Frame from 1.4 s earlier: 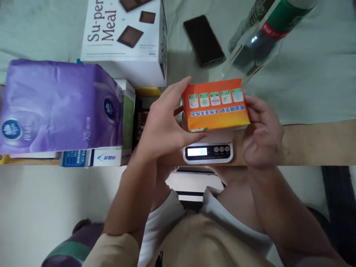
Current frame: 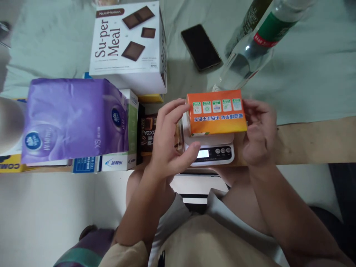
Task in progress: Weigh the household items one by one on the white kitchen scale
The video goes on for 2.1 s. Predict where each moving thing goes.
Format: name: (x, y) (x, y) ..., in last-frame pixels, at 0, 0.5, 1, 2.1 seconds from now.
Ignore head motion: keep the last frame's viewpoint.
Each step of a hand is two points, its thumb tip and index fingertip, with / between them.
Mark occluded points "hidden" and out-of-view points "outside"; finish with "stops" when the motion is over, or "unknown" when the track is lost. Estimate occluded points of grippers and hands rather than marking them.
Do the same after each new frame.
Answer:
right hand: (247, 130)/(246, 105) (247, 128)/(248, 103) (249, 131)/(249, 105) (234, 134)/(242, 107)

